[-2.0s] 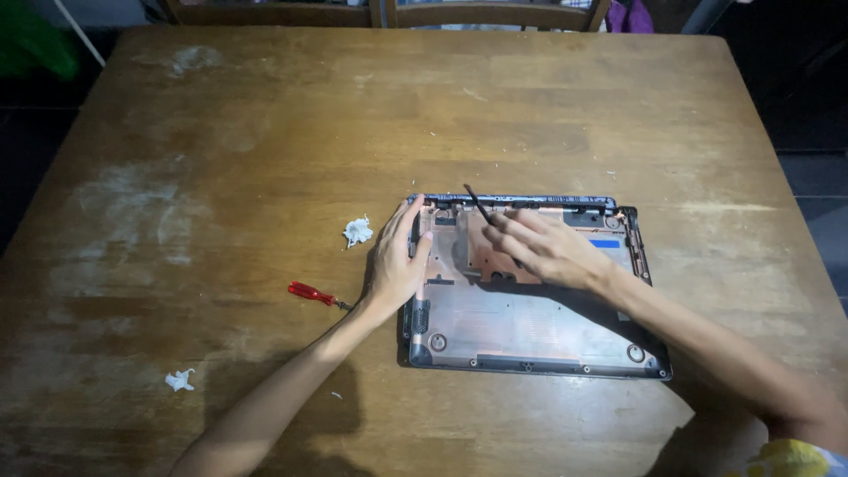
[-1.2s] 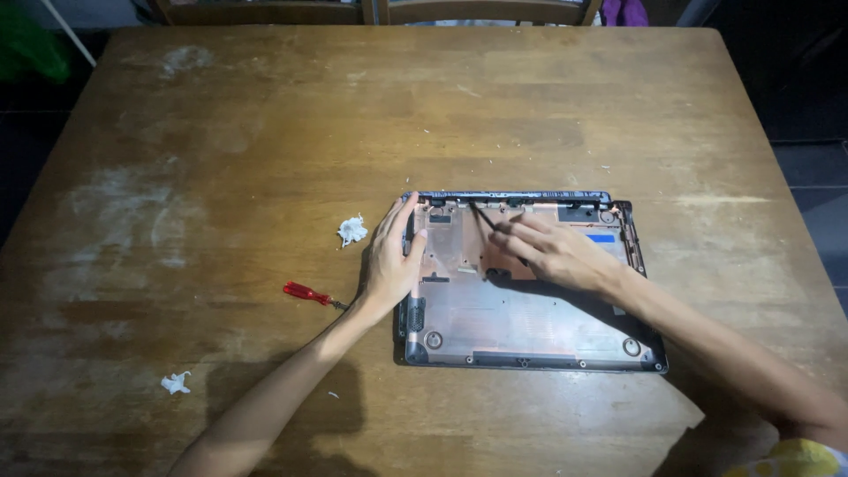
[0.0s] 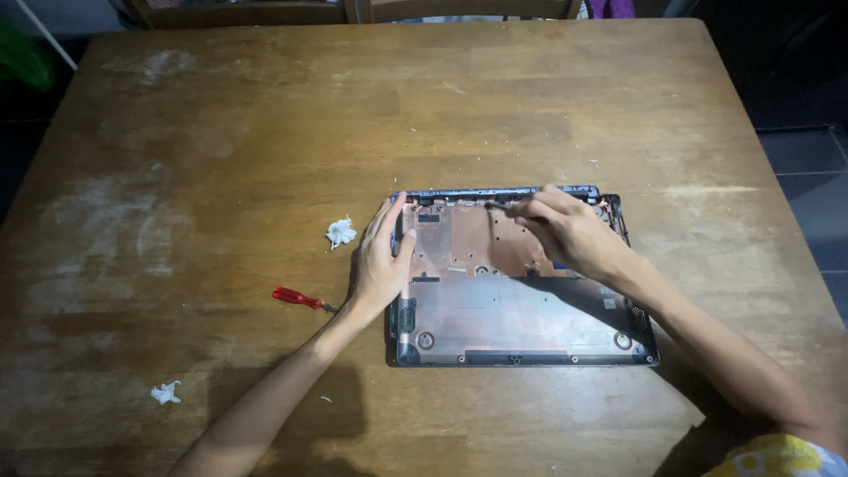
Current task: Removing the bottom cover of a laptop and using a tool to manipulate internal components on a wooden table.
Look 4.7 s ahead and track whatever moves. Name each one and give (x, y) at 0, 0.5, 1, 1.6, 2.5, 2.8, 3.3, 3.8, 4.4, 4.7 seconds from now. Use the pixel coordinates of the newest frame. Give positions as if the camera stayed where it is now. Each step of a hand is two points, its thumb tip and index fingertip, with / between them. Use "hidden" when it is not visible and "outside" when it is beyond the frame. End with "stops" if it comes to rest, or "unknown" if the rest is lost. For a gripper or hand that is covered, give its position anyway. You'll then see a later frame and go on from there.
thin black brush: (505, 208) (511, 213) (522, 207) (538, 206) (533, 207) (536, 206) (558, 199) (527, 207) (522, 208) (554, 201)
right hand: (516, 218)/(515, 219) (533, 234)/(520, 232) (535, 221)/(537, 227) (541, 208)/(539, 215) (545, 217)/(546, 221) (547, 213)/(549, 221) (560, 204)/(565, 208) (541, 214)/(542, 222) (532, 211)/(529, 218) (558, 204)/(559, 209)

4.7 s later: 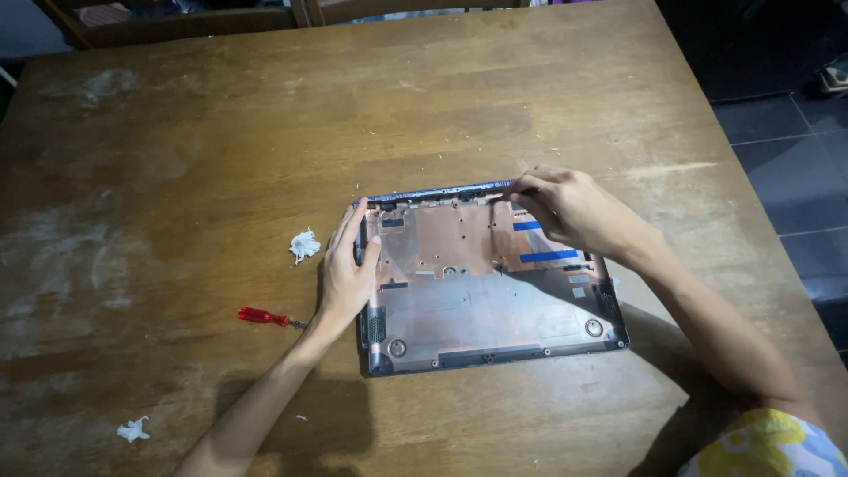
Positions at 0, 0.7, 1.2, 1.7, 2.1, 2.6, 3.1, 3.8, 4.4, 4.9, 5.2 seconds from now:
thin black brush: (511, 196) (516, 219) (532, 196) (535, 206) (537, 209) (544, 177) (558, 196) (562, 190) (560, 193) (555, 184) (543, 181)
right hand: (515, 199)/(518, 203) (529, 245)/(519, 240) (553, 223)/(537, 217) (551, 214)/(543, 218) (547, 224)/(538, 227) (563, 208)/(553, 205) (566, 197)/(563, 202) (568, 194)/(569, 197) (563, 188)/(555, 204) (552, 180)/(549, 189) (543, 181)/(536, 193)

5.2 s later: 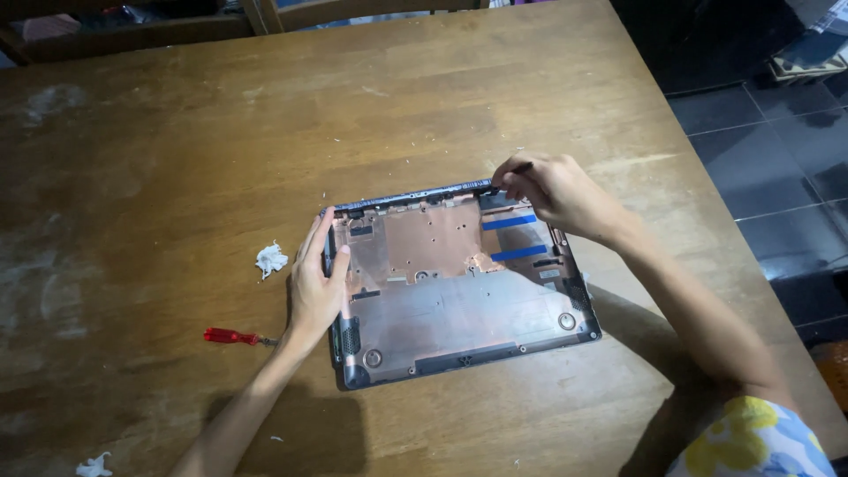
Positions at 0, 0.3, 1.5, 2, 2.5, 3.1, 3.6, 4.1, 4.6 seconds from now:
thin black brush: (505, 180) (507, 183) (541, 180) (545, 172) (540, 183) (549, 177) (545, 180) (550, 177) (556, 179)
right hand: (505, 181)/(499, 192) (509, 180)/(505, 191) (540, 177)/(537, 191) (542, 166)/(547, 177) (537, 182)/(537, 187) (545, 177)/(547, 183) (546, 176)/(549, 184) (550, 173)/(553, 181) (555, 177)/(558, 184)

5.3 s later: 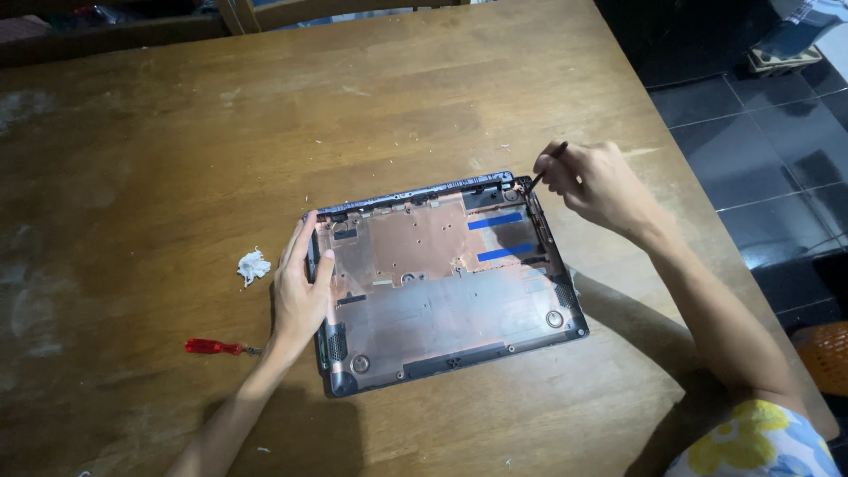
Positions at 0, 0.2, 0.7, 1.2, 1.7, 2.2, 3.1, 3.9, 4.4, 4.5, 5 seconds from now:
thin black brush: (546, 168) (544, 166) (551, 167) (548, 173) (544, 179) (553, 174) (551, 180) (556, 173) (555, 174) (560, 180) (549, 186)
right hand: (542, 160)/(545, 177) (541, 160)/(542, 179) (548, 157)/(550, 171) (547, 162)/(549, 177) (542, 172)/(543, 184) (551, 164)/(553, 180) (545, 172)/(551, 191) (551, 164)/(553, 181) (552, 165)/(554, 180) (556, 172)/(559, 190) (546, 179)/(545, 194)

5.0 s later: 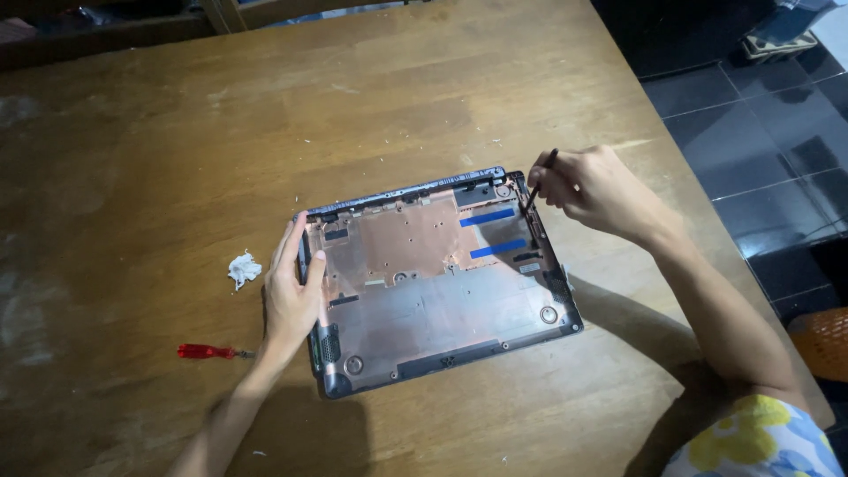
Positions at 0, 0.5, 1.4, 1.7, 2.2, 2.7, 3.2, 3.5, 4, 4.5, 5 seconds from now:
thin black brush: (539, 182) (538, 178) (545, 181) (549, 182) (548, 187) (546, 197) (545, 206) (544, 210) (541, 202) (548, 209) (557, 218)
right hand: (536, 175)/(536, 189) (535, 171)/(540, 186) (542, 177)/(541, 186) (548, 175)/(540, 180) (541, 182)/(548, 199) (540, 191)/(547, 207) (537, 202)/(547, 216) (538, 203)/(549, 219) (534, 196)/(546, 212) (540, 204)/(550, 223) (550, 215)/(563, 231)

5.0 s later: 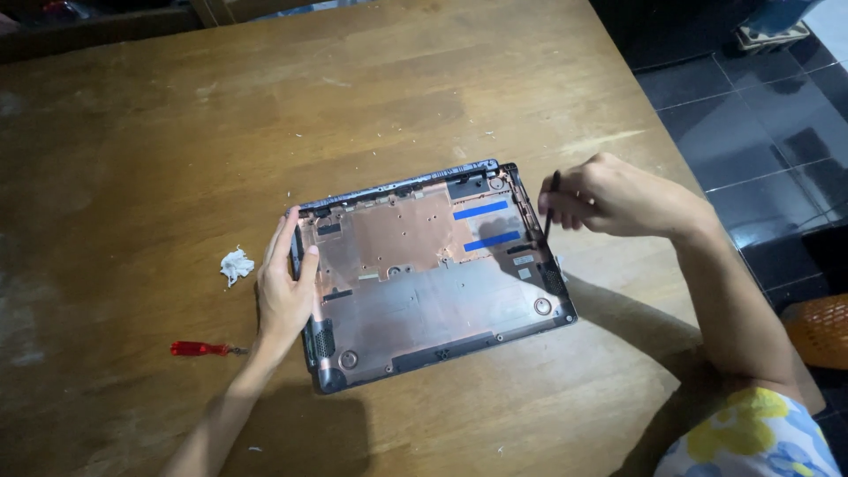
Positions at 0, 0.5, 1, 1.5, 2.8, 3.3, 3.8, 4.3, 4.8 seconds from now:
thin black brush: (550, 209) (560, 236) (559, 262) (555, 290) (524, 256) (522, 258) (479, 281) (462, 276) (427, 277)
right hand: (543, 207)/(556, 222) (549, 236)/(565, 252) (559, 269)/(573, 277) (545, 305)/(569, 315) (532, 259)/(536, 268) (529, 266)/(529, 274) (493, 299)/(501, 305) (476, 288)/(478, 294) (444, 280)/(446, 290)

